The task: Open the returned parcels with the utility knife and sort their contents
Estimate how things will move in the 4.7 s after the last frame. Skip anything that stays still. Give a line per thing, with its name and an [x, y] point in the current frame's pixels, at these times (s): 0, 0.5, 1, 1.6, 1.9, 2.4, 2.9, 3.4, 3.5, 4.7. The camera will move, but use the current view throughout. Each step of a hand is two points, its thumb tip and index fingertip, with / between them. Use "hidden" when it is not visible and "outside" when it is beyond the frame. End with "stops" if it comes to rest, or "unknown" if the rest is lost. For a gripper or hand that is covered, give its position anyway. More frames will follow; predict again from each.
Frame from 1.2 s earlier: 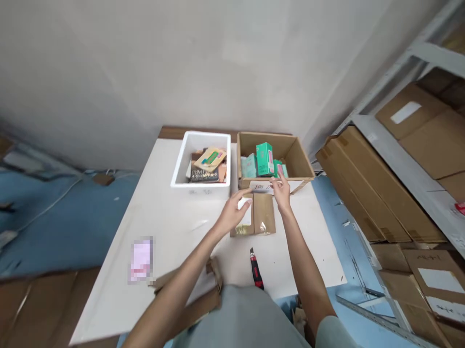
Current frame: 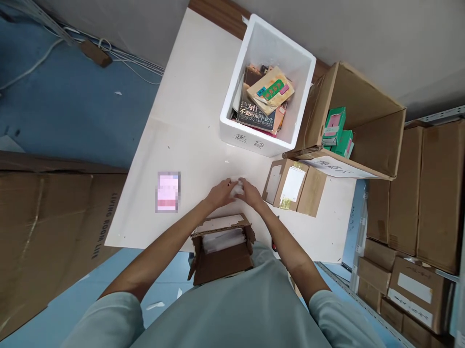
opened cardboard parcel: [222, 249] [222, 249] [225, 250] [226, 256] [241, 282] outside outside outside outside hidden
clear plastic wrapping: [236, 189] [243, 208] [232, 286] [251, 332] [251, 332] [251, 332] [251, 332] [251, 332] hidden hidden
left hand: [235, 199]/[238, 184] [235, 203]/[238, 202] [220, 260]/[226, 247] [194, 240]/[201, 236] [211, 248]/[217, 234] [290, 307]/[286, 290] outside [338, 343]/[325, 327] [334, 330]/[320, 313] [249, 248]/[244, 228]
right hand: [236, 196]/[237, 180] [240, 200]/[238, 198] [225, 252]/[225, 234] [258, 236]/[253, 229] [272, 272]/[256, 262] outside/[288, 332] outside outside/[313, 345] [324, 342]/[313, 325] unknown

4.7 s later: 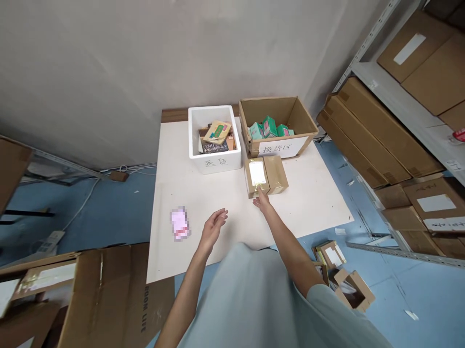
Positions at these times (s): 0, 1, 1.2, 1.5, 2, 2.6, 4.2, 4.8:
yellow-taped parcel with white labels: hidden [244, 198] [241, 214] [242, 220] [236, 229] [234, 228] [239, 226] [216, 232]
left hand: [226, 212]/[227, 210] [230, 212]/[224, 196] [230, 236]/[223, 222] [231, 244]/[226, 233] [222, 233]/[213, 224] [224, 249]/[218, 240] [237, 251]/[232, 232] [195, 244]/[195, 241]

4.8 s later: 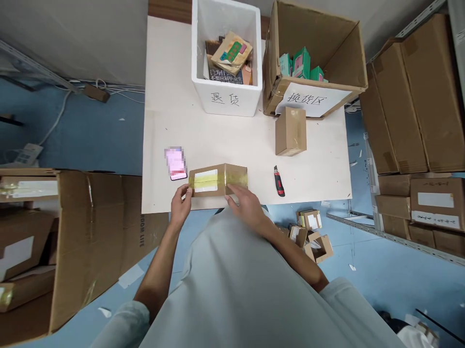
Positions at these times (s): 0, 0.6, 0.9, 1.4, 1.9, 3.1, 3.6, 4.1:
yellow-taped parcel with white labels: [217, 181] [235, 186] [234, 183] [242, 168] [240, 168] [242, 170] [246, 175] [245, 182]
red and black utility knife: [279, 182] [279, 182] [279, 182] [279, 182] [279, 182] [275, 175] [275, 173] [248, 178]
left hand: [191, 188]/[191, 186] [221, 200]/[211, 197] [218, 194]/[209, 191] [222, 176]/[216, 173] [276, 150]/[273, 138] [225, 166]/[219, 163] [226, 179]/[225, 174] [225, 186]/[225, 179]
right hand: [227, 196]/[225, 185] [261, 190]/[260, 194] [257, 187]/[257, 181] [263, 174]/[262, 169] [292, 150]/[301, 151] [272, 181]/[274, 177] [276, 175]/[272, 174] [253, 181]/[250, 173]

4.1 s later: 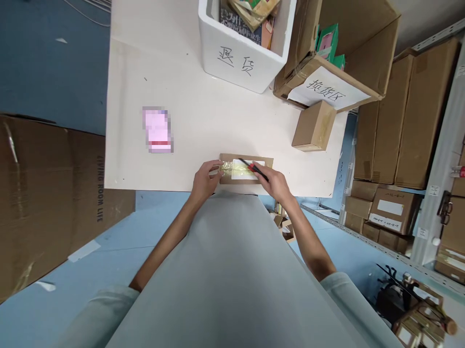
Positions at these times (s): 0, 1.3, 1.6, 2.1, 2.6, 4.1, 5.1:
yellow-taped parcel with white labels: [246, 171] [245, 170] [248, 170] [252, 171] [255, 171] [234, 168] [243, 164]
red and black utility knife: [256, 170] [244, 172] [279, 174] [281, 176] [283, 178] [274, 176] [259, 170]
left hand: [223, 172]/[222, 163] [223, 172]/[224, 164] [223, 171]/[224, 164] [228, 170]/[226, 163] [234, 171]/[231, 165] [206, 167]/[205, 161] [227, 151]/[225, 146]
right hand: [257, 172]/[253, 162] [255, 174]/[245, 169] [286, 177]/[273, 171] [295, 180]/[278, 174] [297, 181]/[279, 176] [274, 178]/[267, 173] [257, 176]/[254, 166]

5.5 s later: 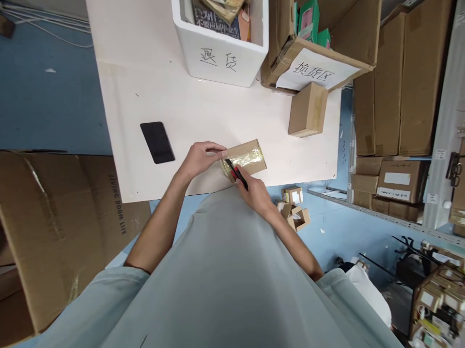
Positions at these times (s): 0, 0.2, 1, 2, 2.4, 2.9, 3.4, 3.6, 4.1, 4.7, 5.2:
yellow-taped parcel with white labels: [243, 160] [243, 160] [243, 160] [243, 162] [245, 162] [244, 162] [244, 162] [248, 158] [253, 154] [248, 155] [247, 156]
red and black utility knife: [237, 173] [235, 173] [228, 170] [229, 180] [236, 185] [251, 176] [276, 165] [275, 166] [278, 164] [267, 166] [267, 164]
left hand: [230, 153]/[226, 151] [230, 154]/[227, 152] [224, 153]/[226, 152] [224, 153]/[227, 153] [227, 153]/[228, 152] [173, 143]/[163, 135] [212, 157]/[210, 157] [237, 161]/[228, 150] [259, 161]/[264, 152] [259, 161]/[264, 155] [257, 163]/[265, 157]
right hand: [239, 182]/[235, 164] [238, 181]/[234, 164] [232, 181]/[228, 162] [238, 193]/[232, 178] [242, 193]/[238, 178] [251, 183]/[248, 167] [276, 165]/[271, 166] [275, 165]/[269, 167] [276, 171]/[275, 161] [267, 175]/[271, 158] [267, 180]/[272, 158]

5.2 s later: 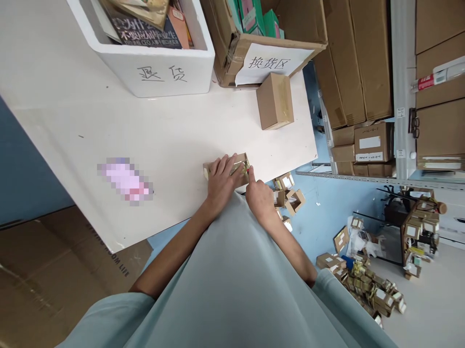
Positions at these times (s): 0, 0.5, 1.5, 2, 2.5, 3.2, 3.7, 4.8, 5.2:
yellow-taped parcel with white labels: [227, 171] [231, 172] [209, 183] [237, 173] [242, 168] [240, 169] [243, 169] [239, 171] [236, 175]
red and black utility knife: [250, 172] [254, 183] [235, 166] [260, 154] [250, 167] [233, 174] [262, 163] [258, 164] [258, 169]
left hand: [240, 174]/[245, 165] [239, 174]/[246, 164] [205, 195]/[192, 186] [223, 185]/[208, 186] [226, 178]/[214, 175] [226, 179]/[219, 171] [227, 178]/[219, 170] [219, 179]/[207, 174] [214, 180]/[202, 174]
right hand: [254, 188]/[253, 165] [257, 196]/[257, 177] [229, 163]/[227, 168] [259, 157]/[252, 158] [252, 170]/[244, 163] [245, 172]/[230, 172] [275, 162]/[260, 161] [262, 164]/[253, 164] [261, 170]/[251, 169]

